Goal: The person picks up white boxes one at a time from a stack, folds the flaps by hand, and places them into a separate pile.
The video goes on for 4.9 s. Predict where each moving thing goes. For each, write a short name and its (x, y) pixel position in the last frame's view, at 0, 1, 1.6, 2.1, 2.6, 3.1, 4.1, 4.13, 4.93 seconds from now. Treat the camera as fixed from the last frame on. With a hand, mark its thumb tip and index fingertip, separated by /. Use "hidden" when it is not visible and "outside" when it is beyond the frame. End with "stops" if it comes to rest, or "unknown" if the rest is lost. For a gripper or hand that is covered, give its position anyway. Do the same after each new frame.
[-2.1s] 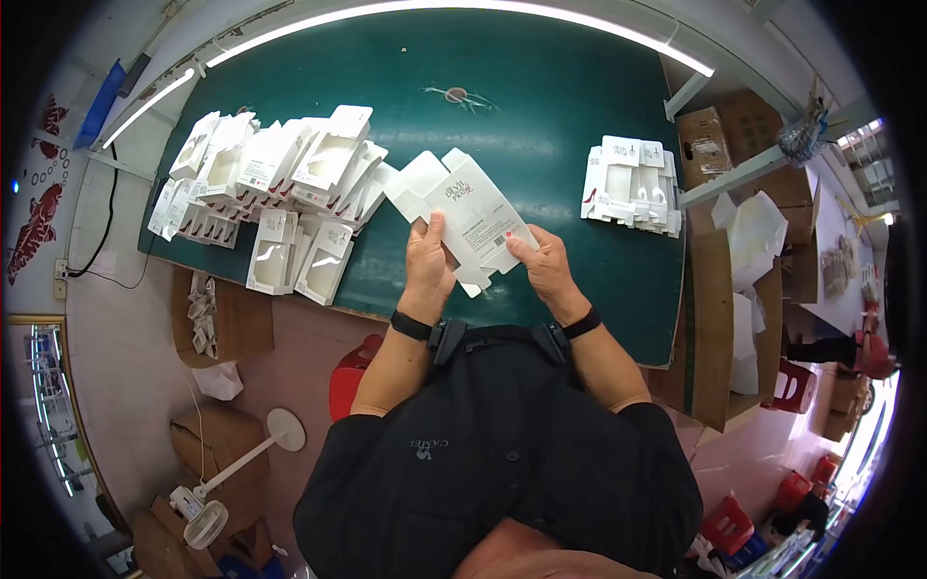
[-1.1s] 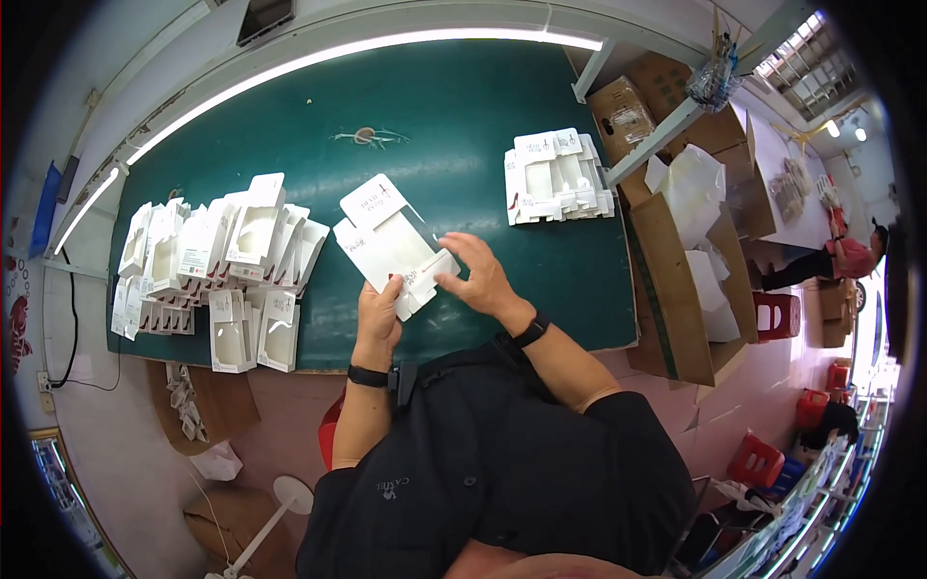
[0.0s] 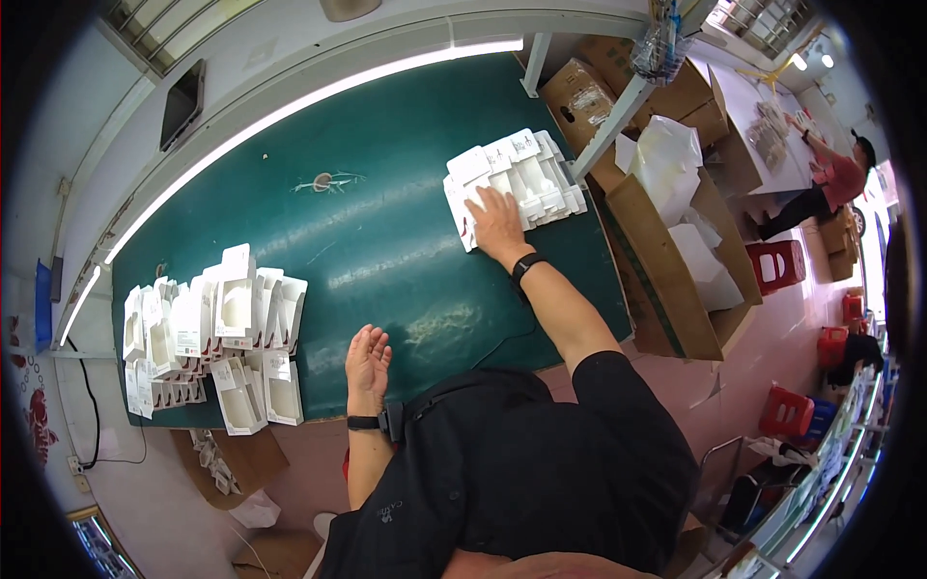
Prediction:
white window box: (479, 194) (494, 196) (500, 195) (491, 188) stops
white window box: (236, 295) (236, 295) (236, 295) (236, 295) (236, 295) (237, 289) (349, 289) (349, 290) (360, 294)
left hand: (363, 333)/(368, 327) (367, 339)/(375, 334) (365, 344)/(371, 337) (315, 345)/(319, 339) (268, 345)/(240, 346) (258, 326)/(235, 310) (349, 313)/(355, 298) (348, 312)/(355, 297) (346, 309)/(363, 292)
right hand: (478, 222)/(470, 203) (492, 230)/(483, 210) (498, 228)/(490, 208) (491, 227)/(488, 213) (470, 278)/(468, 272) (474, 300)/(472, 296) (387, 299)/(380, 276) (386, 300)/(379, 275) (383, 314)/(378, 273)

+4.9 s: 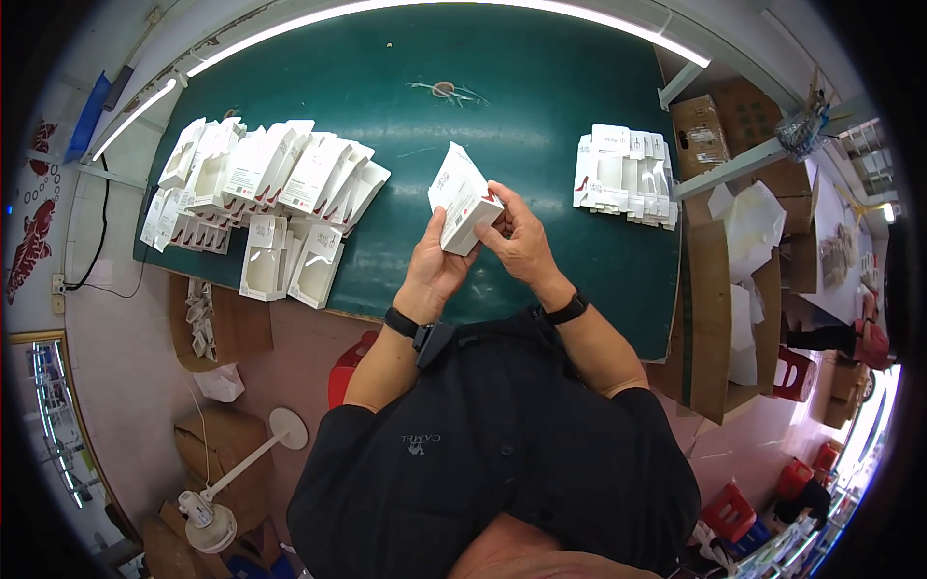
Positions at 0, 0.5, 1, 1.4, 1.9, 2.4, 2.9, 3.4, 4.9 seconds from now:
white window box: (463, 200) (455, 204) (452, 208) (453, 201) (447, 199) (446, 199) (448, 206) (456, 208) (602, 165)
left hand: (438, 209)/(458, 201) (429, 215)/(452, 206) (439, 218)/(456, 211) (439, 213)/(455, 206) (431, 210)/(451, 197) (434, 212)/(453, 203) (435, 213)/(446, 204) (434, 214)/(439, 206) (428, 242)/(433, 238)
right hand: (479, 228)/(490, 188) (475, 237)/(481, 196) (495, 217)/(501, 196) (486, 213)/(493, 192) (462, 247)/(468, 214) (471, 240)/(477, 215) (479, 252)/(468, 234) (502, 231)/(492, 220) (604, 192)/(611, 178)

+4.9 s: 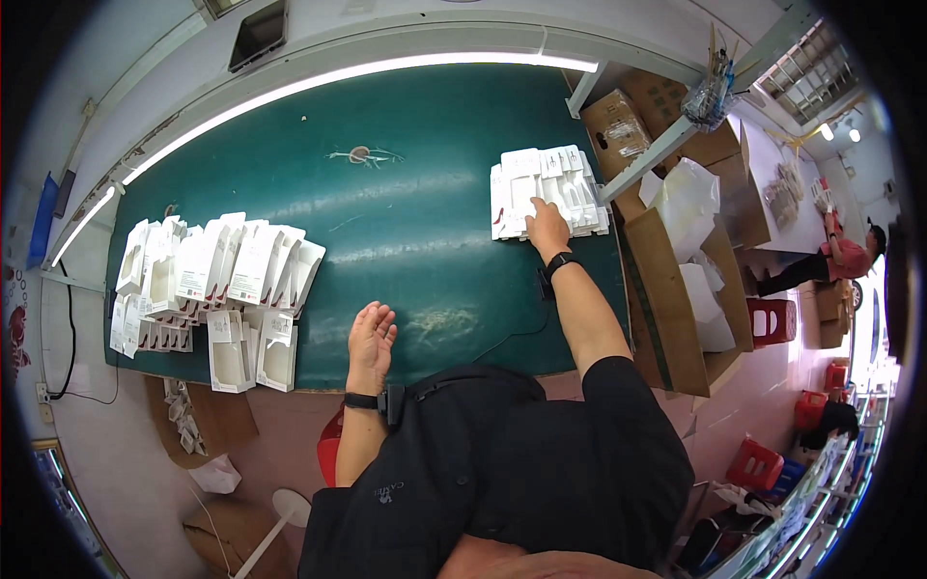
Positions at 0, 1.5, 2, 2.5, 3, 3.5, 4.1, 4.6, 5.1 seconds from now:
white window box: (277, 350) (274, 342) (288, 351) (314, 341) (361, 298) (365, 292) (371, 284) stops
left hand: (371, 309)/(375, 304) (297, 353)/(265, 347) (312, 366)/(270, 353) (322, 347)/(318, 323) (329, 300)/(356, 278) (348, 299)/(367, 280) (355, 298)/(372, 277) stops
right hand: (530, 218)/(534, 202) (517, 270)/(518, 257) (504, 278)/(503, 267) (445, 296)/(443, 281) (400, 324)/(390, 284) (398, 315)/(392, 267) (402, 305)/(396, 264) (412, 289)/(409, 260) (404, 289)/(404, 262)

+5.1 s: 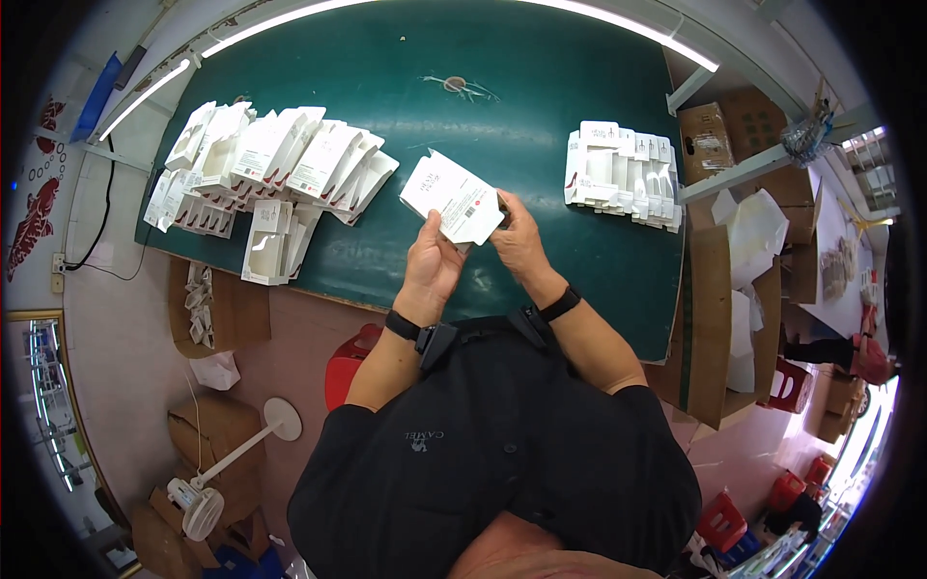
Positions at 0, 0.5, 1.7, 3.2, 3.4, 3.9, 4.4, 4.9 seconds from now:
white window box: (452, 200) (448, 197) (453, 192) (450, 194) (449, 194) (465, 197) (472, 192) (459, 200)
left hand: (430, 214)/(450, 201) (429, 212)/(447, 201) (441, 218)/(449, 208) (436, 216)/(442, 205) (442, 217)/(439, 205) (463, 225)/(468, 217) (440, 218)/(448, 215) (447, 228)/(449, 213)
right hand: (479, 219)/(486, 193) (465, 230)/(468, 198) (498, 226)/(492, 208) (477, 262)/(471, 251) (491, 242)/(488, 238) (502, 226)/(496, 227) (507, 231)/(503, 221) (522, 237)/(518, 209)

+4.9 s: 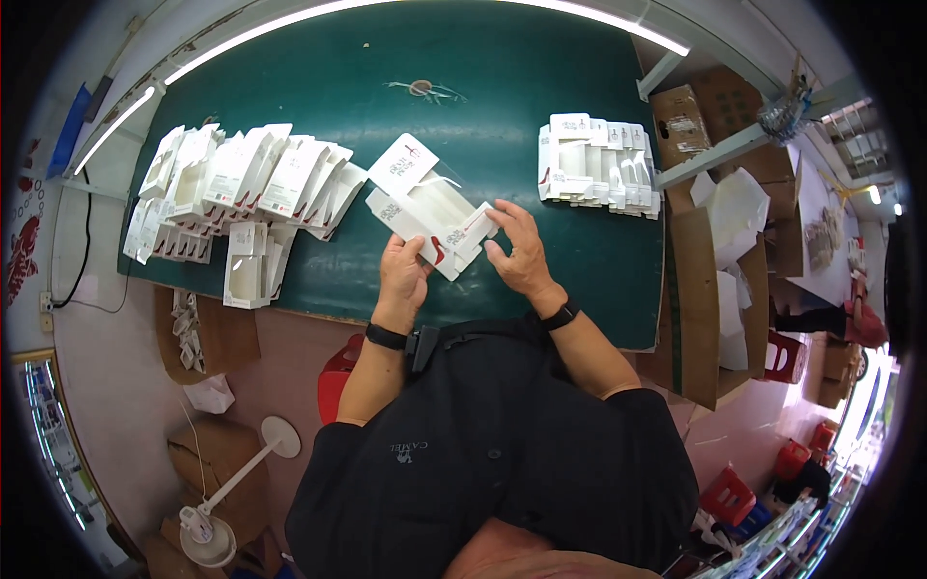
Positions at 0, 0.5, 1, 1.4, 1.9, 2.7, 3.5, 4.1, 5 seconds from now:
white window box: (430, 207) (492, 182) (552, 156) stops
white window box: (245, 265) (245, 265) (245, 265) (245, 265) (242, 266) (249, 274) (410, 198) (405, 177) (418, 179)
left hand: (421, 236)/(421, 220) (422, 236)/(421, 228) (417, 240)/(418, 236) (412, 234)/(416, 232) (275, 260)/(256, 262) (264, 285)/(236, 281) (380, 226)/(391, 203) (379, 218)/(371, 196) (402, 208)/(409, 208)
right hand: (497, 239)/(490, 211) (520, 207)/(524, 186) (562, 184)/(567, 169) (564, 193)/(570, 175) (562, 196)/(569, 175) (527, 213)/(531, 197) (444, 233)/(447, 184) (444, 219)/(448, 179) (448, 214)/(462, 174)

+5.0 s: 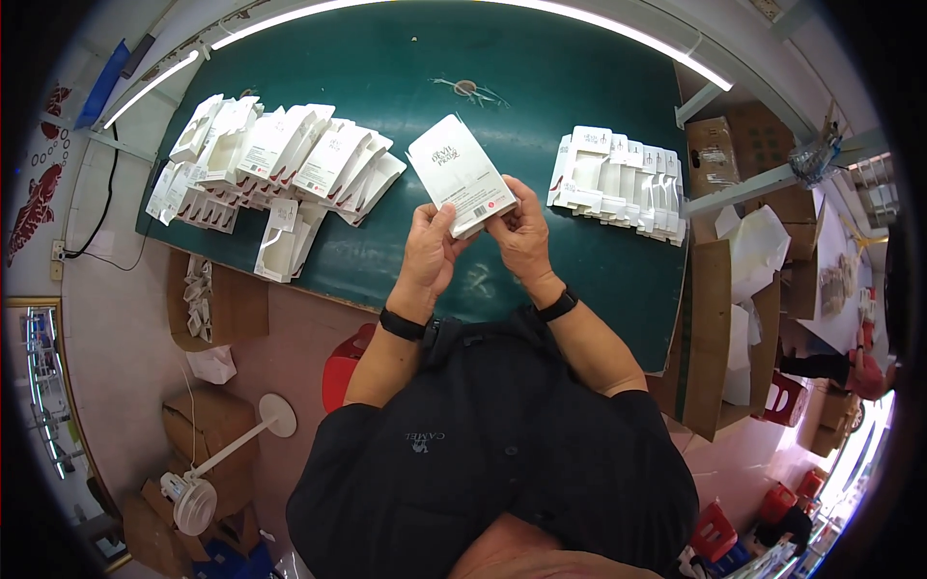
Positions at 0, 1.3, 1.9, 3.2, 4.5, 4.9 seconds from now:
white window box: (461, 177) (465, 195) (463, 200) (459, 214) (490, 192) (475, 196)
left hand: (441, 203)/(447, 205) (448, 217)/(455, 215) (449, 216)/(464, 209) (428, 210)/(430, 194) (454, 224)/(448, 216) (464, 227)/(468, 215)
right hand: (485, 215)/(504, 178) (498, 215)/(510, 183) (500, 223)/(508, 185) (507, 231)/(501, 229) (525, 227)/(523, 219) (489, 266)/(486, 243)

